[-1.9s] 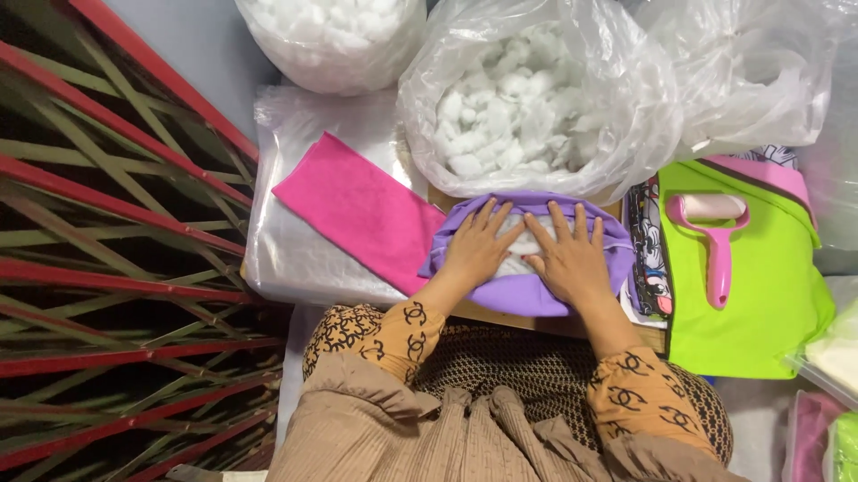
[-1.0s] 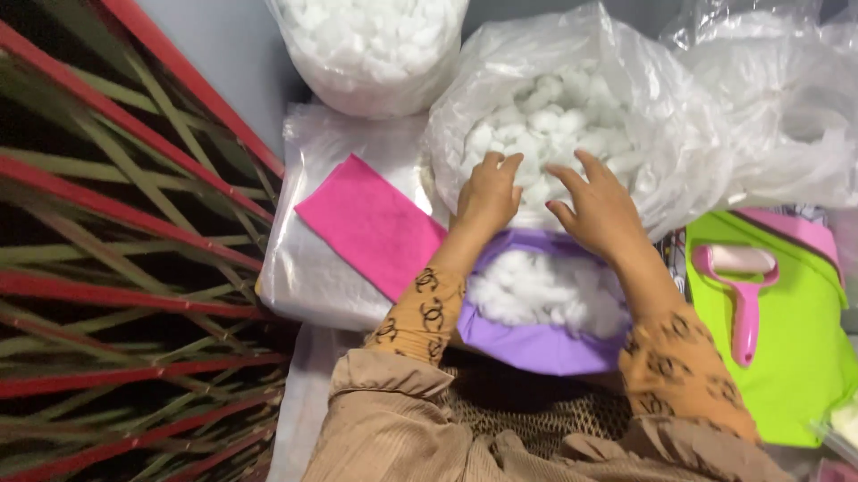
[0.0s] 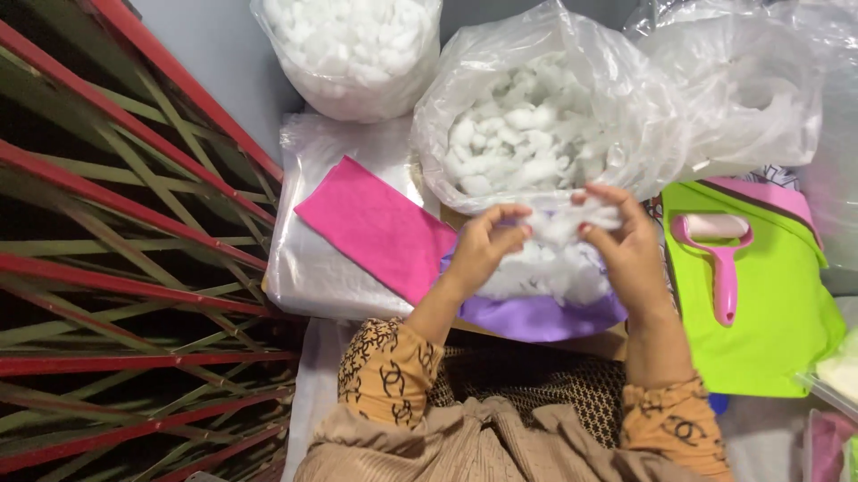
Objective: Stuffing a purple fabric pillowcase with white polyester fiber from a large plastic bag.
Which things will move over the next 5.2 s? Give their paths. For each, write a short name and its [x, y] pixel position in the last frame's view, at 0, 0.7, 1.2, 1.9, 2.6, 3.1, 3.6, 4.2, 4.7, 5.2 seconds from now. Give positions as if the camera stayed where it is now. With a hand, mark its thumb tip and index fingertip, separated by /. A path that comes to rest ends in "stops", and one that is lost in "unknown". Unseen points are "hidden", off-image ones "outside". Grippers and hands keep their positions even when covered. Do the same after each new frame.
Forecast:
clump of white polyester fiber: [554, 230] [544, 265] [535, 265] [553, 266] [544, 257] hidden hidden hidden hidden hidden
clump of white polyester fiber: hidden hidden hidden hidden hidden hidden [522, 164] [554, 214] [559, 233] [541, 239]
left hand: [529, 231]/[527, 211] [505, 266]/[526, 250] [529, 257]/[518, 252] [526, 246]/[521, 232] [533, 279]/[534, 237] [519, 204]/[514, 175] [505, 168]/[506, 168] [526, 247]/[528, 193] [525, 241]/[544, 215] [507, 219]/[510, 209]
right hand: [578, 231]/[587, 186] [570, 263]/[561, 243] [537, 277]/[535, 244] [594, 248]/[591, 230] [538, 276]/[542, 234] [564, 212]/[570, 173] [536, 172]/[532, 161] [591, 227]/[590, 209] [601, 241]/[603, 224] [574, 250]/[578, 204]

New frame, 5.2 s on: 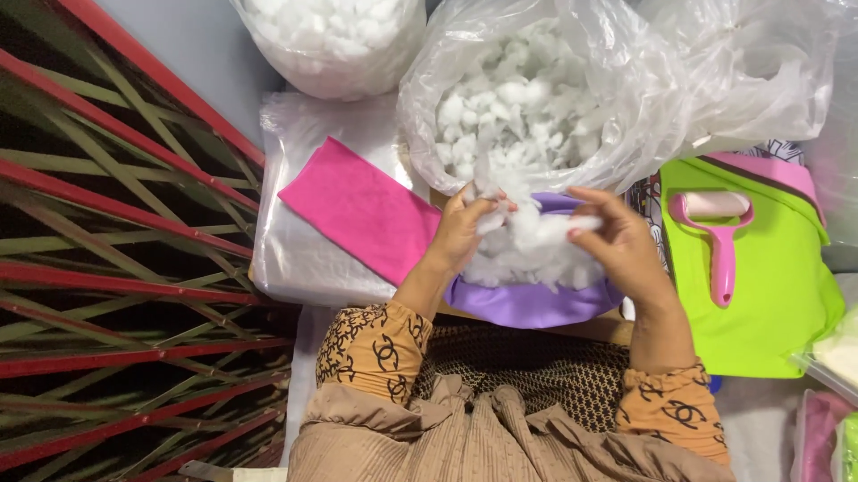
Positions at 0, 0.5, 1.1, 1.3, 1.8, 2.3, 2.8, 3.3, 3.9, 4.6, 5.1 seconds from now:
clump of white polyester fiber: [532, 225] [517, 229] [504, 228] [513, 236] [548, 239] [550, 246] [541, 245] [589, 253] [564, 245] [547, 249] [530, 242]
left hand: [498, 204]/[501, 193] [502, 206]/[513, 204] [493, 191]/[513, 206] [499, 194]/[521, 204] [495, 209]/[502, 220] [532, 259]/[515, 245] [518, 236]/[520, 230] [477, 228]/[483, 234] [496, 220]/[503, 200] [517, 255]/[524, 222] [519, 256]/[521, 223]
right hand: [566, 236]/[571, 187] [552, 239]/[546, 224] [519, 249]/[523, 215] [536, 245]/[528, 214] [611, 236]/[598, 214] [598, 235]/[571, 225] [561, 262]/[545, 236] [656, 260]/[663, 247] [608, 251]/[611, 245] [576, 253]/[564, 240] [530, 258]/[536, 221]

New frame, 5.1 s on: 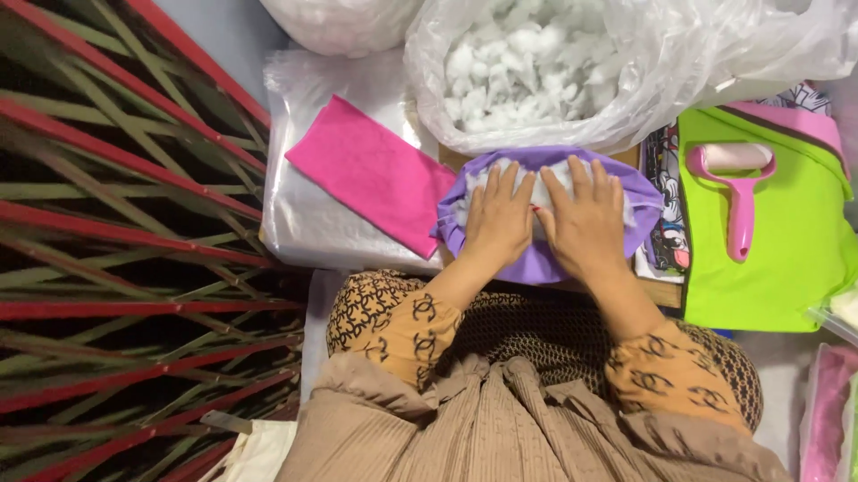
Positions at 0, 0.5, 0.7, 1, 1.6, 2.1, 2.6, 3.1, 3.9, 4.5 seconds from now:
purple fabric pillowcase: [550, 214] [546, 215] [554, 208] [561, 212] [557, 201] [563, 208] [579, 200] [582, 196] [590, 257] [639, 253]
left hand: [528, 209]/[531, 175] [543, 239]/[553, 212] [511, 202]/[517, 186] [473, 218]/[461, 214] [493, 151]/[487, 154] [510, 174]/[501, 153] [476, 152]/[460, 127] [411, 140]/[423, 118] [440, 301]/[435, 263] [379, 258]/[404, 231]
right hand: [540, 209]/[546, 171] [548, 211]/[550, 181] [558, 207]/[560, 177] [564, 216]/[565, 182] [590, 185]/[574, 179] [622, 200]/[616, 193] [708, 212]/[735, 156] [774, 182]/[760, 146] [786, 344]/[782, 281] unknown

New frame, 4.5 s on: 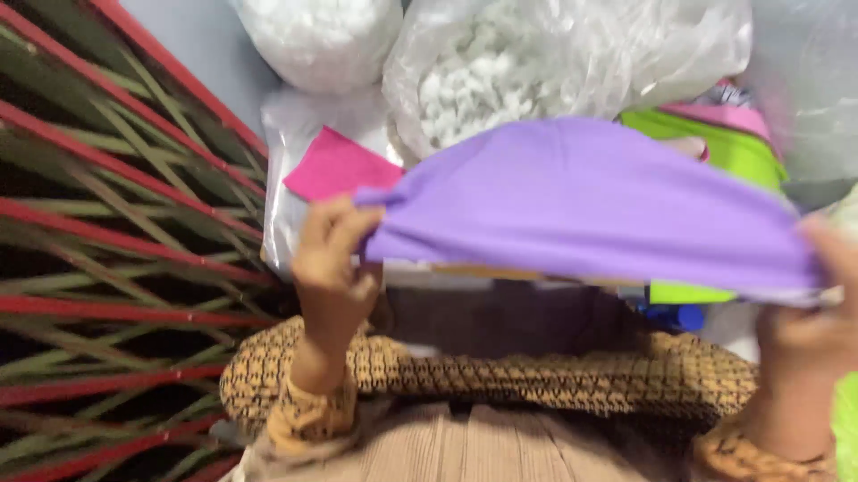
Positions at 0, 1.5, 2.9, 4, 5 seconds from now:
purple fabric pillowcase: [570, 208] [520, 185] [498, 206] [510, 202] [518, 190]
left hand: [368, 236]/[385, 210] [526, 179]/[519, 160] [502, 157]/[514, 132] [528, 135]/[528, 133] [545, 128]/[536, 110]

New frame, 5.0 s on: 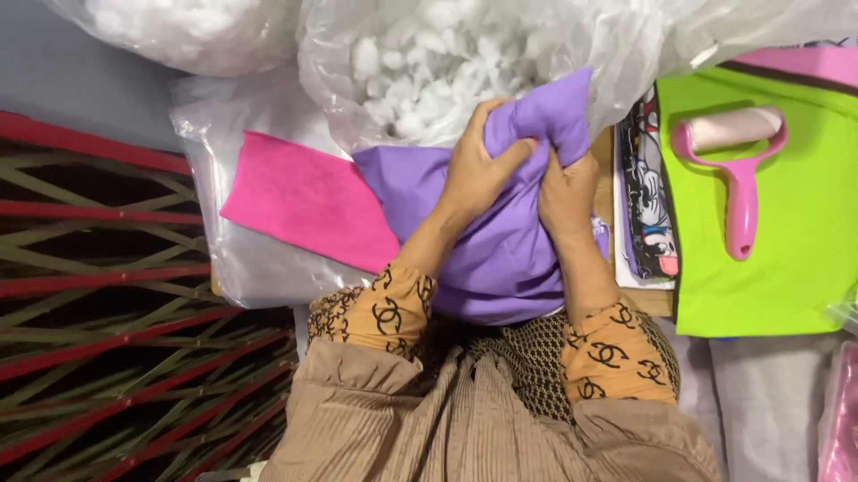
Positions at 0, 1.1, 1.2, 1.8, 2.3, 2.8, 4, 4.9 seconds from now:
purple fabric pillowcase: [496, 221] [488, 225] [492, 225] [497, 218] [518, 214] [510, 221] [524, 220] [524, 216]
left hand: [528, 143]/[515, 109] [498, 143]/[514, 122] [501, 144]/[506, 133] [424, 177]/[371, 152] [460, 212]/[434, 197] [472, 192]/[460, 170] [495, 175]/[494, 148] [486, 156]/[491, 122]
right hand: [545, 147]/[543, 129] [531, 156]/[549, 117] [534, 151]/[546, 124] [527, 179]/[551, 163] [484, 209]/[483, 194] [481, 211]/[481, 197] [517, 199]/[526, 135] [523, 171]/[534, 126]

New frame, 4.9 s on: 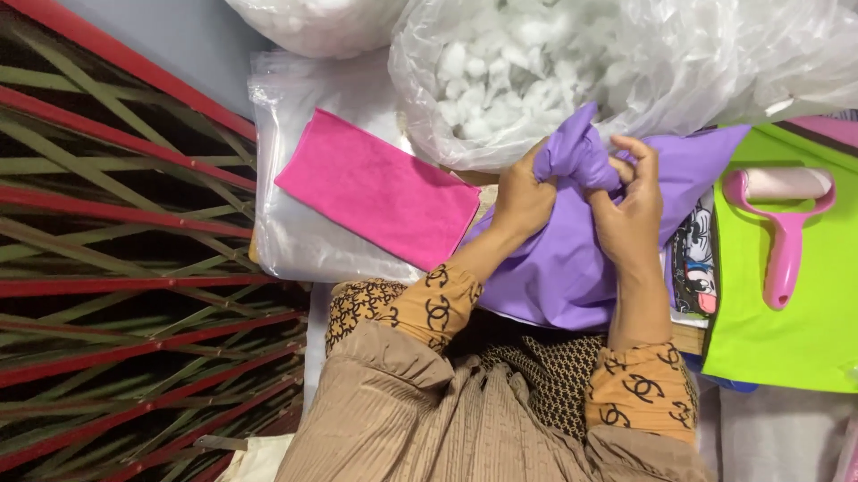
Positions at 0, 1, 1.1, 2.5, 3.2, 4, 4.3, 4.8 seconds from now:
left hand: [551, 169]/[561, 138] [597, 172]/[596, 155] [592, 167]/[595, 157] [561, 135]/[560, 131] [545, 189]/[550, 182] [589, 184]/[577, 158] [569, 177]/[572, 152] [577, 155]/[575, 148]
right hand: [588, 187]/[609, 146] [603, 172]/[616, 170] [602, 172]/[615, 169] [576, 223]/[630, 133] [587, 196]/[616, 152] [620, 178]/[624, 171] [610, 182]/[623, 153] [603, 173]/[620, 173]

